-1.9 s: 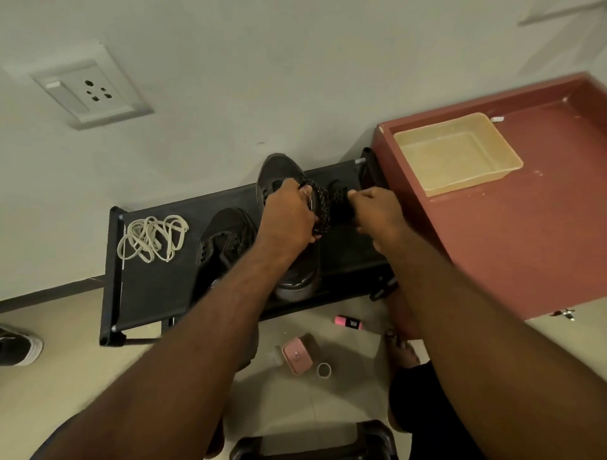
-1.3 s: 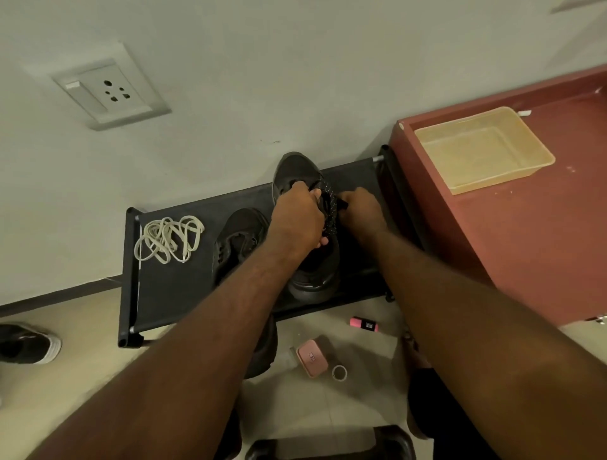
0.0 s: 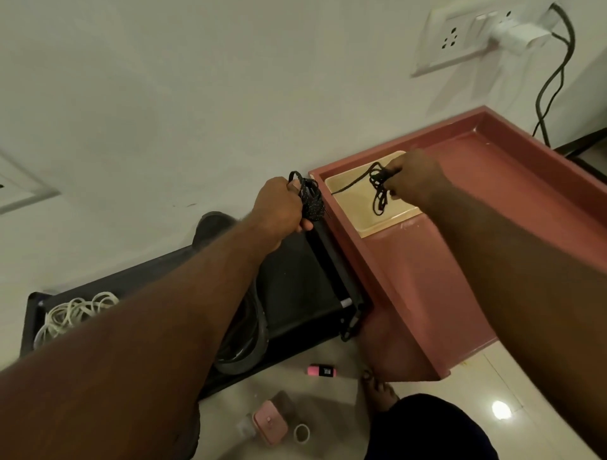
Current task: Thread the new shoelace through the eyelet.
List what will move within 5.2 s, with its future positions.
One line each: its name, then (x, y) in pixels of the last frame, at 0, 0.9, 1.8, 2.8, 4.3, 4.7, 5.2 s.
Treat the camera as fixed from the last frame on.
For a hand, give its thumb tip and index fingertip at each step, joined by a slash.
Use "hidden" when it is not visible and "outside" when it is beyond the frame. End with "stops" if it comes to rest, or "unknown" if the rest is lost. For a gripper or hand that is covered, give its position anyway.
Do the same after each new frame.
black shoelace: (310, 197) (319, 206) (347, 196) (346, 197) (360, 198) stops
black shoelace: (378, 185) (341, 197) stops
black sneaker: (57, 394) (57, 394) (57, 394) (57, 394) (111, 390) (113, 351) (105, 327)
black sneaker: (237, 308) (237, 308) (237, 308) (237, 308) (207, 283) (210, 280) (187, 290)
left hand: (292, 179)/(299, 196) (304, 189)/(308, 203) (333, 177)/(328, 187) (266, 174)/(263, 196) (134, 373)/(134, 326) (111, 348)/(118, 299) (95, 335)/(95, 296)
right hand: (393, 184)/(387, 178) (355, 197)/(347, 195) (356, 180)/(351, 177) (345, 185)/(340, 184) (171, 329)/(204, 283) (192, 324)/(206, 293) (174, 330)/(183, 307)

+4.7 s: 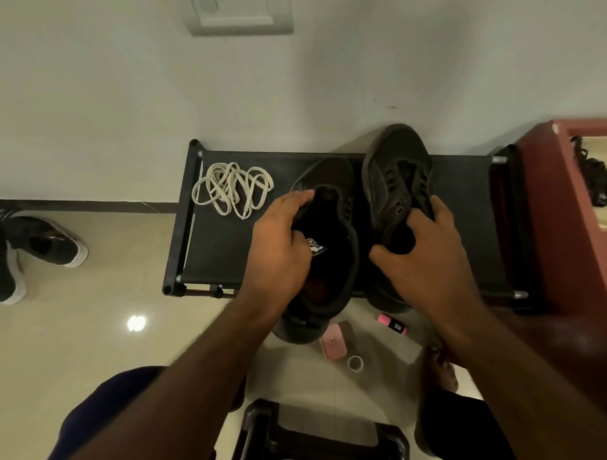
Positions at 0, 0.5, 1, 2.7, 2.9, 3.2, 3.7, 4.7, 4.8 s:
black sneaker: (322, 247) (305, 215) (304, 204) stops
black sneaker: (396, 207) (375, 208) (370, 210) (433, 252) stops
white shoelace: (247, 190) (247, 190) (238, 190) (512, 193) (407, 222) (402, 216) (391, 222) (449, 251) (452, 244)
left hand: (288, 234)/(307, 187) (274, 214)/(285, 174) (219, 190)/(217, 187) (521, 202)/(542, 216) (418, 221)/(418, 223) (428, 213)/(431, 219) (399, 212)/(409, 213) (472, 258)/(497, 261) (469, 275)/(493, 269)
right hand: (372, 247)/(388, 219) (353, 245)/(364, 224) (341, 230)/(361, 205) unknown

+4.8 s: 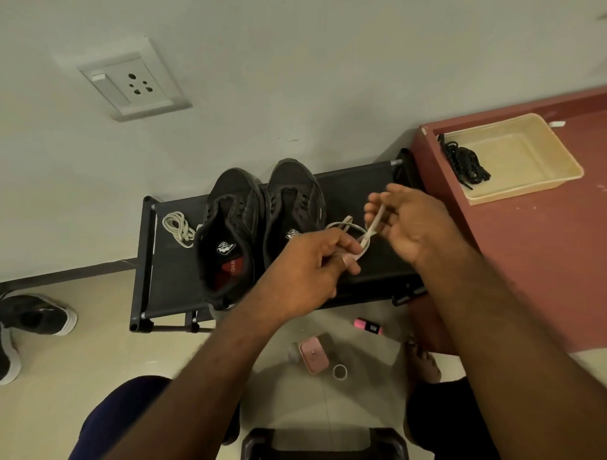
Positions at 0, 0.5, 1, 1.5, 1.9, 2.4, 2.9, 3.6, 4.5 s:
black sneaker: (293, 218) (293, 218) (293, 218) (293, 218) (293, 218) (293, 233) (292, 297) (291, 291) (287, 293)
white shoelace: (360, 237) (351, 239) (366, 231) (340, 244) (345, 246) (351, 266) (362, 242) (372, 242) (363, 244)
left hand: (347, 256)/(361, 248) (345, 200)/(351, 197) (307, 197)/(315, 204) (320, 189)/(322, 191) (319, 183)/(311, 157) (273, 224)/(278, 197) (278, 282)/(288, 247) (299, 281)/(288, 237) (300, 287)/(281, 242)
right hand: (383, 198)/(387, 188) (370, 182)/(360, 182) (412, 168)/(408, 157) (330, 203)/(322, 206) (340, 189)/(332, 195) (319, 213)/(311, 211) (299, 246)/(296, 247) (309, 239)/(304, 242) (298, 244)/(293, 247)

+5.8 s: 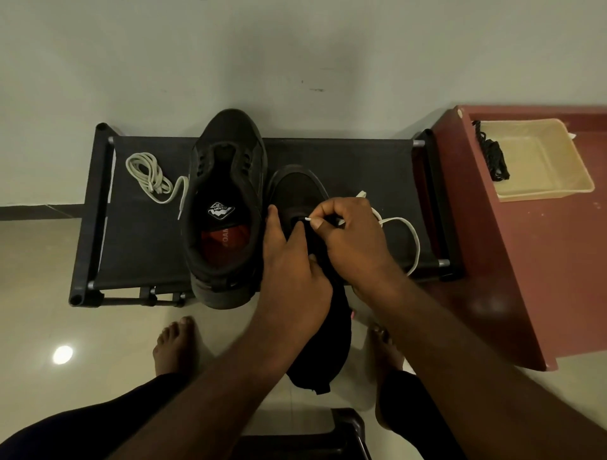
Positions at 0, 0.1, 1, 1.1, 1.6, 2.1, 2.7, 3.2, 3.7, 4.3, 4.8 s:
white shoelace: (394, 223) (394, 222) (395, 218) (395, 218) (395, 218) (396, 218) (402, 220) (403, 220) (401, 221) (406, 221) (401, 221)
left hand: (307, 253)/(304, 212) (305, 254)/(298, 210) (304, 265)/(301, 214) (304, 264)/(301, 213) (304, 262)/(300, 210) (304, 262)/(304, 214) (306, 266)/(303, 217) (309, 267)/(304, 219) (305, 265)/(298, 216) (309, 265)/(306, 219) (314, 260)/(302, 218)
right hand: (311, 220)/(306, 222) (312, 220)/(308, 221) (314, 224)/(312, 222) (317, 223)/(315, 223) (315, 223)/(312, 221) (314, 226)/(311, 227) (320, 227)/(315, 231) (318, 227)/(315, 229) (315, 227)/(313, 226) (314, 229)/(314, 227) (312, 229)/(309, 232)

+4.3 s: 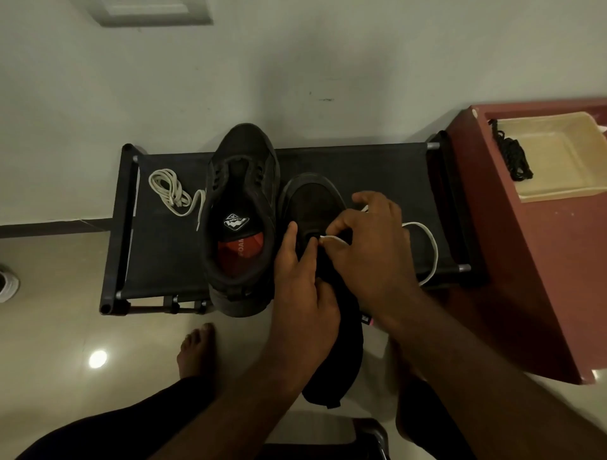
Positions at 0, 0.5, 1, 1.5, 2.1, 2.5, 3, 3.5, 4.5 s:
white shoelace: (417, 226) (412, 226) (414, 226) (413, 227) (415, 227) (405, 228) (341, 238) (393, 234) (285, 205)
left hand: (320, 272)/(316, 227) (324, 268)/(313, 226) (322, 275)/(314, 230) (322, 278)/(319, 232) (326, 280)/(319, 255) (323, 280)/(286, 226) (328, 263)/(323, 235) (296, 224)/(317, 217) (245, 170)/(275, 193)
right hand: (324, 237)/(325, 234) (323, 237)/(320, 240) (326, 235)/(321, 235) (327, 235)/(325, 238) (312, 244)/(317, 228) (311, 235)/(313, 238) (304, 207)/(298, 193) (316, 258)/(326, 213) (313, 241)/(320, 209)

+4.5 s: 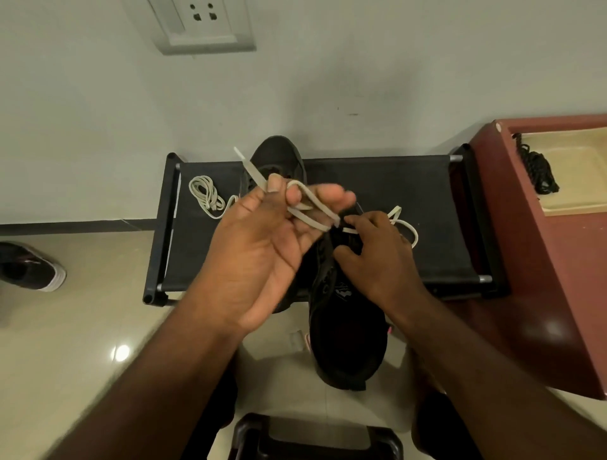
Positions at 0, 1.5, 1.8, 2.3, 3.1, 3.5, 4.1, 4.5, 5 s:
black sneaker: (341, 289) (342, 283) (341, 280) (345, 283) (357, 285) (367, 277) (387, 334) hidden hidden
white shoelace: (318, 211) (338, 215) (361, 226) (380, 231) (362, 227) (362, 210) (388, 184) hidden hidden
left hand: (284, 179)/(311, 200) (325, 199)/(322, 201) (325, 201)/(321, 198) (348, 229)/(344, 224) (343, 257)/(343, 244) (338, 222)/(336, 225) outside unknown
right hand: (337, 246)/(344, 216) (346, 240)/(352, 217) (406, 212)/(398, 205) (428, 224)/(423, 214) (391, 223)/(384, 224) (355, 228)/(370, 202) outside unknown

